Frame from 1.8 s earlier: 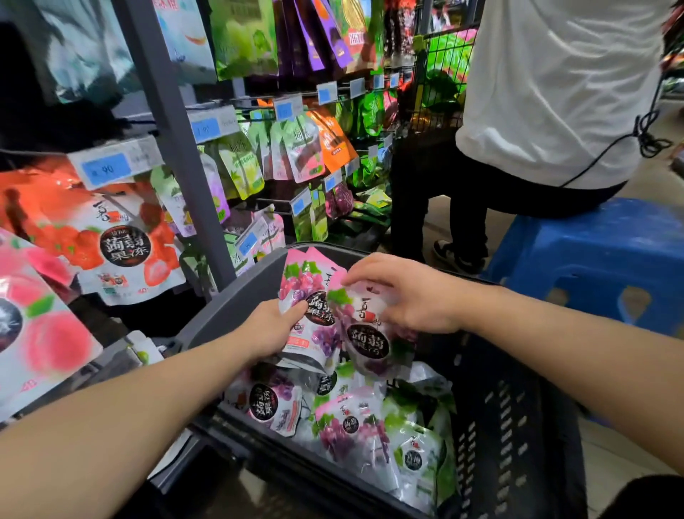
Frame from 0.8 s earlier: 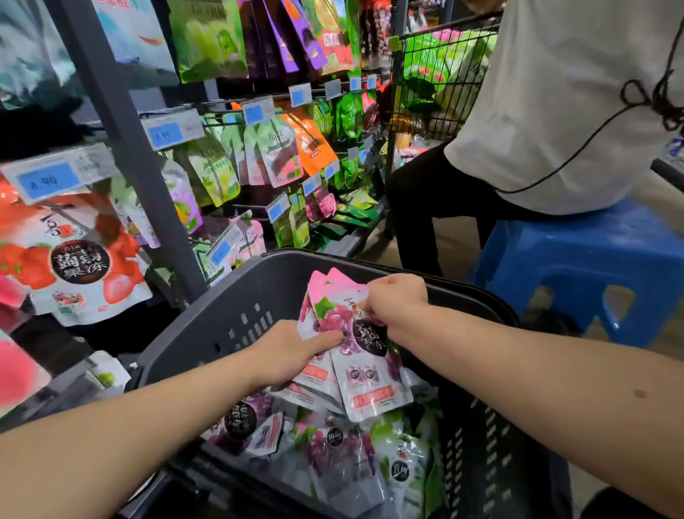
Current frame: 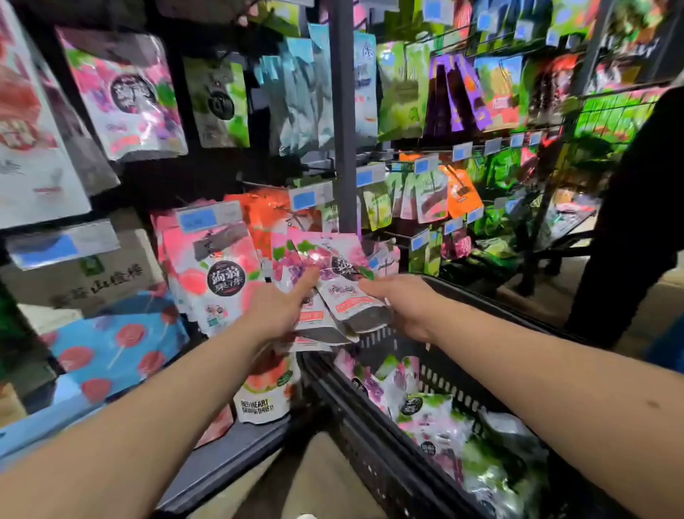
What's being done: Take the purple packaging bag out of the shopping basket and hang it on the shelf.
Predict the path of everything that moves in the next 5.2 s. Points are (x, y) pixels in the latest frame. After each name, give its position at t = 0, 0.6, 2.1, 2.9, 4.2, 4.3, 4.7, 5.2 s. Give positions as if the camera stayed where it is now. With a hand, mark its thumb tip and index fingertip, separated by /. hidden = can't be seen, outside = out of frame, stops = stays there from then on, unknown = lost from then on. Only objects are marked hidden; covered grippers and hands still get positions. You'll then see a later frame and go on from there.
purple grape jelly pouch: (344, 280) (168, 225) (138, 52) (136, 68) (110, 26) (110, 26) hidden hidden
purple grape jelly pouch: (308, 300) (104, 249) (59, 83) (28, 81) (100, 102) (114, 98) (144, 65) (146, 79)
purple grape jelly pouch: hidden hidden hidden hidden hidden hidden (58, 113) (44, 122)
left hand: (314, 269)/(298, 313) (123, 212)/(113, 270) (29, 70)/(48, 116) outside/(2, 113) (69, 95)/(75, 137) (87, 93)/(75, 132) (33, 63)/(46, 130) (14, 73)/(34, 135)
right hand: (350, 287)/(361, 294) (218, 235)/(237, 258) (174, 62)/(191, 62) (159, 73)/(182, 69) (113, 121)/(128, 70) (123, 131)/(140, 68) (159, 99)/(171, 38) (174, 111)/(177, 54)

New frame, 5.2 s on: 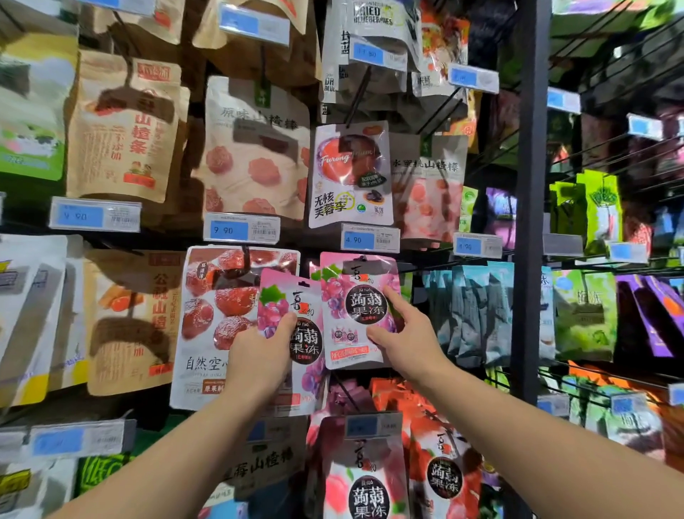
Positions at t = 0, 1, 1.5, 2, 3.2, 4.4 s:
purple grape jelly pouch: (360, 308) (343, 304) hidden hidden hidden hidden
purple grape jelly pouch: (293, 342) (288, 329) (357, 315) (361, 304) (351, 307) (340, 309)
left hand: (291, 310)/(284, 352) (282, 300)/(275, 333) (353, 295)/(341, 320) (355, 305)/(335, 268) (352, 344)/(320, 299) (354, 346)/(347, 318)
right hand: (375, 335)/(387, 291) (340, 303)/(354, 302) (372, 314)/(385, 275) (377, 300)/(388, 267) (356, 349)/(380, 302) (386, 357)/(370, 329)

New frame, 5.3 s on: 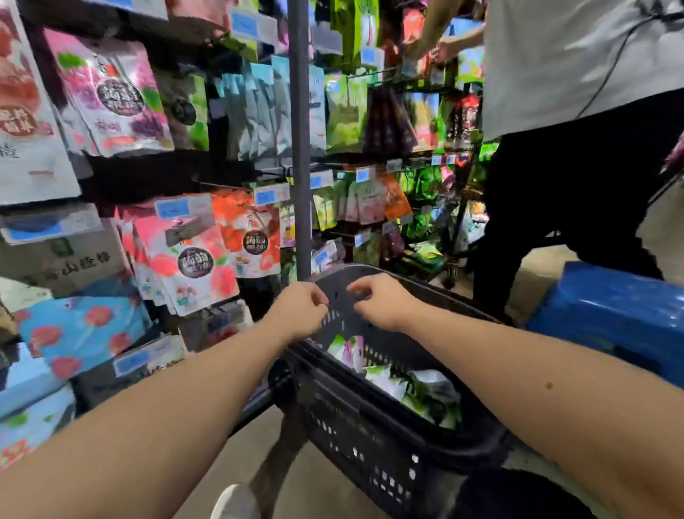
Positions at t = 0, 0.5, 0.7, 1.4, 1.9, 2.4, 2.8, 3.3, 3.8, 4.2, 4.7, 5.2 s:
purple grape jelly pouch: hidden (316, 356) (316, 356) (322, 367) (342, 376) (347, 367) (349, 321) (345, 320) (369, 287) (365, 272) (371, 292) hidden
purple grape jelly pouch: hidden (370, 396) (370, 396) (370, 396) (376, 409) (387, 378) (396, 330) (370, 339) (391, 323) (384, 306) (389, 290) (367, 287)
left hand: (322, 305)/(327, 309) (331, 337)/(329, 329) (317, 351)/(315, 347) (330, 355)/(332, 354) (347, 365)/(350, 368) (349, 353)/(353, 358) (354, 307)/(358, 306) (361, 317)/(363, 313) (358, 284)/(335, 269) (363, 287)/(373, 298) (371, 288)/(361, 301) (370, 296)/(372, 298)
right hand: (361, 305)/(349, 291) (360, 346)/(354, 340) (348, 365)/(343, 355) (345, 385)/(350, 366) (382, 411)/(394, 411) (386, 386)/(393, 383) (404, 340)/(407, 341) (379, 350)/(369, 327) (398, 328)/(398, 329) (393, 314)/(388, 310) (391, 288)/(395, 292) (377, 290)/(372, 288)

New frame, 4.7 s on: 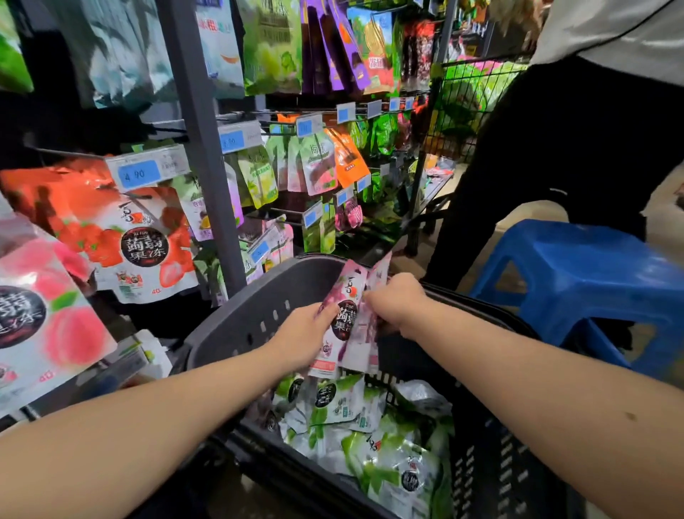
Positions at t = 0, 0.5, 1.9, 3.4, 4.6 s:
purple grape jelly pouch: (369, 316) (336, 323) (286, 294) (133, 309) hidden
purple grape jelly pouch: hidden hidden (283, 408) (302, 317) outside
left hand: (338, 303)/(325, 328) (337, 316)/(339, 317) (268, 288)/(266, 309) (115, 295)/(129, 331) outside
right hand: (365, 298)/(371, 301) (347, 306)/(338, 304) (275, 442)/(283, 410) (309, 296)/(317, 317) outside

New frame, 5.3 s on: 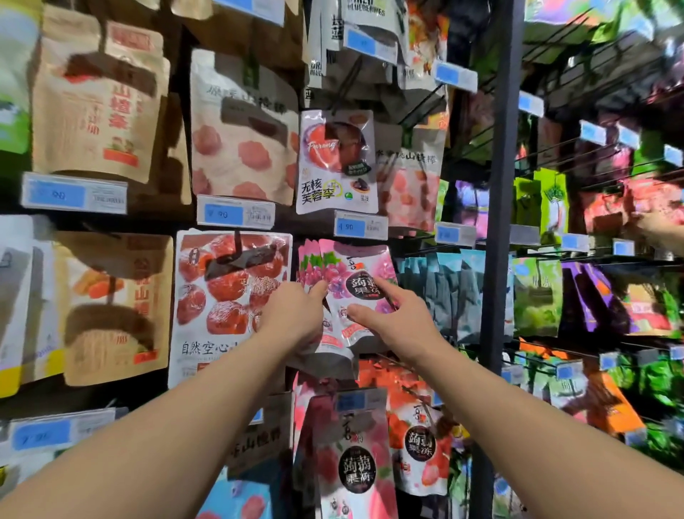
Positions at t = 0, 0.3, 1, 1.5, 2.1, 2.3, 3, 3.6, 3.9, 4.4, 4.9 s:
purple grape jelly pouch: hidden hidden hidden hidden hidden hidden (282, 311) (267, 316) (264, 316) (254, 316) (276, 309)
purple grape jelly pouch: (323, 326) (320, 330) (323, 325) (300, 319) (259, 317) (266, 315) (348, 296) (348, 291) (354, 292) (335, 293) (336, 293)
purple grape jelly pouch: (361, 293) (358, 293) (356, 289) (348, 293) (323, 289) (325, 289) (312, 287) (298, 285) (298, 285) (298, 285) hidden
left hand: (323, 277)/(309, 311) (318, 285)/(305, 320) (320, 282)/(306, 315) (290, 284)/(275, 324) (246, 286)/(230, 328) (252, 285)/(238, 328) (286, 277)/(271, 319) (265, 282)/(253, 318) (262, 284)/(247, 321) (250, 285)/(233, 322) (274, 279)/(268, 310)
right hand: (347, 305)/(373, 271) (349, 310)/(374, 272) (350, 307)/(371, 274) (350, 303)/(366, 279) (324, 316)/(339, 287) (328, 291)/(341, 279) (362, 303)/(377, 265) (363, 294)/(377, 264) (370, 293)/(381, 266) (344, 299)/(364, 274) (345, 289)/(361, 281)

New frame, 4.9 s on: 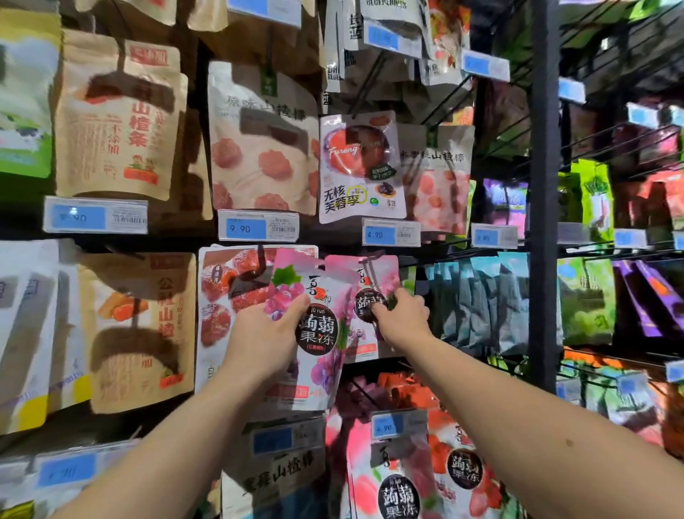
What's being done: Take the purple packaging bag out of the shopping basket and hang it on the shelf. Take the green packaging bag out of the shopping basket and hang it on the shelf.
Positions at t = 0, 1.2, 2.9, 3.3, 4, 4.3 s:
purple grape jelly pouch: (307, 330) (392, 312) (367, 311) (367, 311) hidden hidden
left hand: (302, 295)/(297, 330) (374, 296)/(356, 271) (464, 431)/(457, 408) outside unknown
right hand: (376, 301)/(392, 292) (402, 289)/(398, 282) (494, 415)/(489, 391) outside outside outside

